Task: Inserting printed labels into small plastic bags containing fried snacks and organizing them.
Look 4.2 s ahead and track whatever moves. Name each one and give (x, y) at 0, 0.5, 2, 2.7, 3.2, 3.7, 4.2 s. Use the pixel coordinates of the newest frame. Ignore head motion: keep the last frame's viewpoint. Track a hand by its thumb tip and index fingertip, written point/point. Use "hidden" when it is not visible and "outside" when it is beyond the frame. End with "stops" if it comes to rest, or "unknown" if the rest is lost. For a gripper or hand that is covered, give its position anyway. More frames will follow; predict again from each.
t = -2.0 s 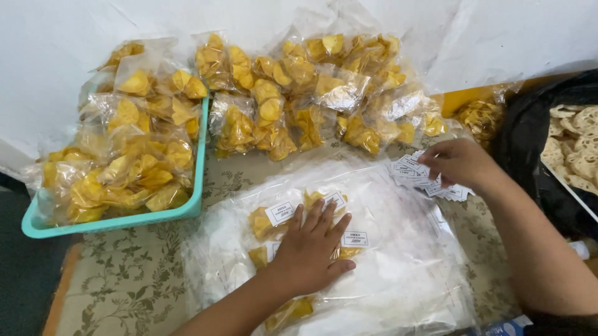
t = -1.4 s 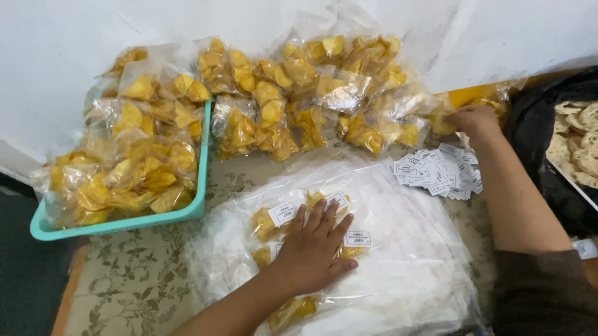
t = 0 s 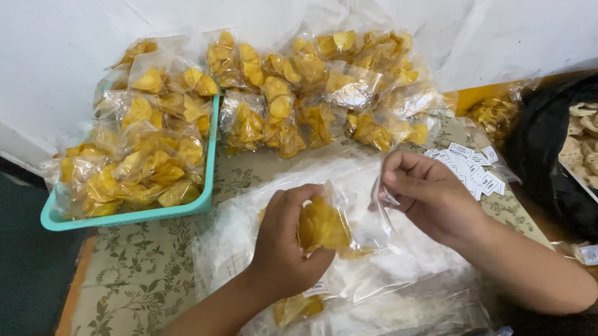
small clear bag of yellow chips: (329, 222) (314, 201) (309, 198) (317, 195) (319, 197) (320, 202) (322, 208)
white printed paper label: hidden hidden (395, 167) (346, 191) (336, 189) (335, 198) (328, 207)
left hand: (321, 244)/(318, 195) (309, 218)/(307, 180) (301, 214)/(295, 178) (303, 208)/(298, 177) (307, 211)/(302, 179) (310, 215)/(305, 181) (307, 216)/(307, 183)
right hand: (385, 179)/(389, 185) (441, 133)/(428, 136) (411, 140)/(393, 147) (378, 197)/(363, 184) (351, 199)/(349, 192) (349, 203)/(346, 196) (343, 206)/(342, 205)

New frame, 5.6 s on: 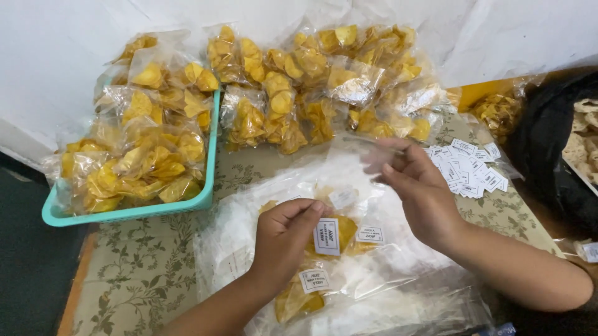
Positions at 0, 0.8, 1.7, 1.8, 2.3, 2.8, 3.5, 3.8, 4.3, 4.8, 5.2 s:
small clear bag of yellow chips: (331, 233) (440, 182) (479, 151) (452, 183) (423, 176) (394, 256) (385, 256) (375, 254) (375, 257) (375, 260) (369, 259)
white printed paper label: (327, 236) (445, 182) (483, 147) (455, 177) (417, 171) (401, 248) (393, 249) (383, 249) (386, 254) (385, 260) (377, 260)
large clear bag of labeled snack packets: (340, 255) (340, 255) (341, 241) stops
left hand: (319, 207)/(330, 206) (354, 223)/(357, 224) (425, 202)/(421, 202) (419, 199)/(417, 199) (421, 204)/(423, 197) (404, 227)/(406, 202) (355, 284)/(345, 220) stops
right hand: (384, 170)/(378, 156) (461, 169)/(446, 147) (492, 124)/(489, 130) (463, 153)/(456, 158) (430, 168)/(419, 167) (411, 238)/(408, 235) (411, 243)/(380, 232) (394, 234)/(363, 227) (389, 228)/(366, 236) (397, 246)/(377, 242) (400, 231)/(371, 231)

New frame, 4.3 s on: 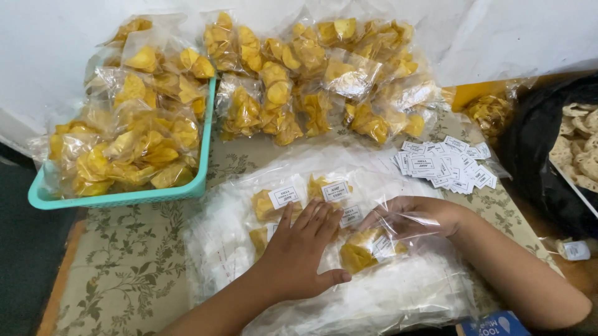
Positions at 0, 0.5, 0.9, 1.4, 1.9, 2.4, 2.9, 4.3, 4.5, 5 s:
small clear bag of yellow chips: (370, 250) (369, 254) (364, 252) (364, 257) (364, 257) (364, 257) (364, 257) (361, 217) (359, 202) (363, 130)
white printed paper label: (382, 246) (380, 253) (373, 252) (370, 255) (370, 255) (370, 255) (370, 255) (374, 207) (369, 193) (370, 125)
large clear bag of labeled snack packets: (336, 235) (337, 236) (338, 236) (339, 236) (336, 237) (337, 238) (339, 238) (326, 205) (326, 189) (329, 111)
left hand: (351, 275)/(340, 211) (351, 279)/(342, 214) (349, 277)/(341, 213) (349, 280)/(341, 214) (358, 283)/(349, 217) (357, 282)/(344, 216) (358, 284)/(350, 219) (327, 149)/(316, 143) (315, 139)/(304, 138) (276, 77)/(252, 90)
right hand: (384, 223)/(360, 230) (391, 241)/(371, 237) (395, 226)/(366, 225) (382, 237)/(385, 231) (382, 224)/(362, 217) (401, 208)/(375, 211) (381, 232)/(367, 225) (405, 217)/(397, 221) (386, 202)/(385, 199) (387, 118)/(389, 111)

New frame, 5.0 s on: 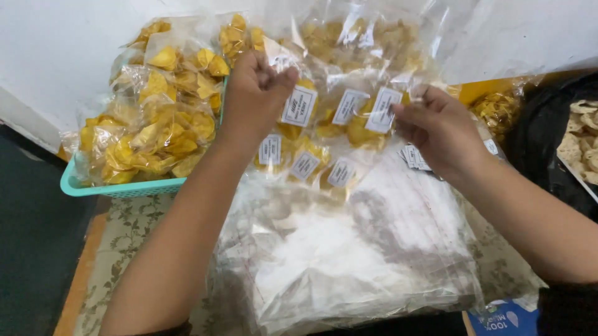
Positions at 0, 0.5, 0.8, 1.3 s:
small clear bag of yellow chips: (376, 118) (365, 218) stops
large clear bag of labeled snack packets: (341, 105) (328, 211) (331, 222) (334, 215)
left hand: (293, 72)/(271, 84) (276, 256)/(289, 250) (277, 295)/(297, 280) (279, 271)/(287, 271)
right hand: (397, 110)/(399, 103) (392, 250)/(375, 240) (400, 282)/(380, 265) (413, 256)/(398, 247)

